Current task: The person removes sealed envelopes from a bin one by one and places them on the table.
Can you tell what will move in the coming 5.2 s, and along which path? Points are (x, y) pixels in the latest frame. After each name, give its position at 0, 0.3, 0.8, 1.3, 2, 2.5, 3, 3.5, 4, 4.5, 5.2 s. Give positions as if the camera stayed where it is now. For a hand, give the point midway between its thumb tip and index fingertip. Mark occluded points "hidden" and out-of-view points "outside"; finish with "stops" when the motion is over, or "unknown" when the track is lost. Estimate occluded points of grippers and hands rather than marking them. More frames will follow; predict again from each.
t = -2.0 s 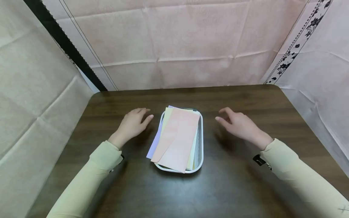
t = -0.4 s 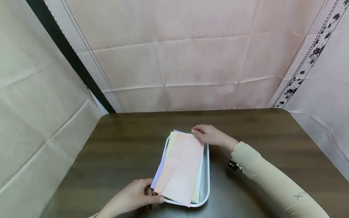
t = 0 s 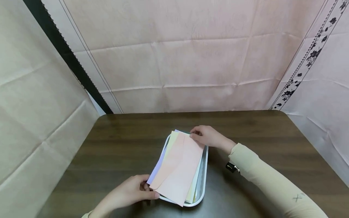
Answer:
white plastic bin: (181, 171) (181, 168) (183, 166) (188, 164) stops
pink envelope: (179, 168) (180, 165) (182, 161) (184, 158) (186, 159) (185, 159) (185, 159) (186, 159) (189, 161) stops
pale yellow envelope: (173, 139) (176, 137) (186, 135) (197, 136) (206, 143) (207, 144) (207, 144) (208, 142) (193, 141) stops
left hand: (155, 193) (152, 186) (148, 173) (151, 158) (156, 146) (156, 145) (156, 146) (157, 148) (157, 155) stops
right hand: (189, 136) (193, 135) (205, 141) (216, 149) (222, 162) (222, 163) (222, 163) (220, 152) (203, 149) stops

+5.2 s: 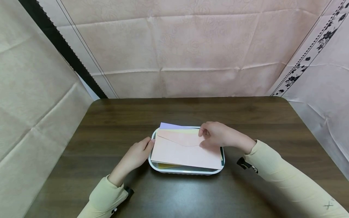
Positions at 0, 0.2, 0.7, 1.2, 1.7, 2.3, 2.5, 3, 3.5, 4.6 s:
pink envelope: (187, 148) (187, 149) (187, 149) (187, 148) (187, 149) (186, 146) (186, 145) (187, 145) (187, 144) (188, 119)
right hand: (199, 141) (199, 140) (199, 139) (199, 138) (197, 139) (196, 136) (196, 134) (197, 134) (197, 131) (201, 108)

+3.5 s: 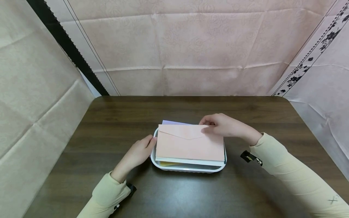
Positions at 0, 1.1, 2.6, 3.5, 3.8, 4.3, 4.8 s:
pink envelope: (190, 142) (192, 117) (195, 99) (190, 110) (189, 112) (189, 114) (188, 116)
right hand: (200, 129) (205, 106) (207, 88) (199, 99) (198, 102) (197, 105) (196, 109)

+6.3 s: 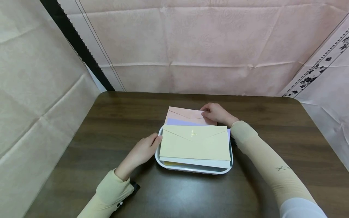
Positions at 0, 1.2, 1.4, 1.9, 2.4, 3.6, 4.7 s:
right hand: (200, 112) (200, 113) (200, 113) (206, 108) (203, 115) (207, 130) (205, 137)

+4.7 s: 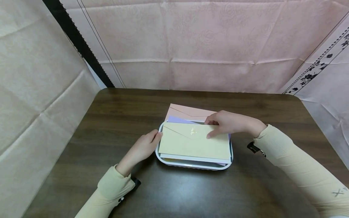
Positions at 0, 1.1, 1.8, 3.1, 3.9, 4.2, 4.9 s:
pale yellow envelope: (195, 140) (198, 135) (204, 126) (213, 116) (231, 102) (241, 98) (253, 96)
right hand: (205, 134) (207, 125) (213, 117) (224, 107) (245, 97) (256, 94) (270, 96)

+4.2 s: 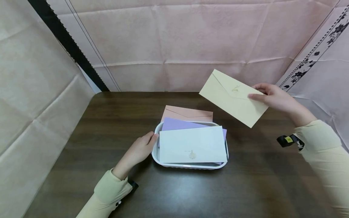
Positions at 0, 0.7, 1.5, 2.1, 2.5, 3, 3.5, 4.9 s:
pale yellow envelope: (234, 97) (246, 95) (243, 103) (236, 108) (233, 110) (233, 111) (233, 113) (230, 119)
right hand: (248, 93) (261, 94) (257, 103) (249, 107) (246, 109) (245, 111) (246, 115) (239, 127)

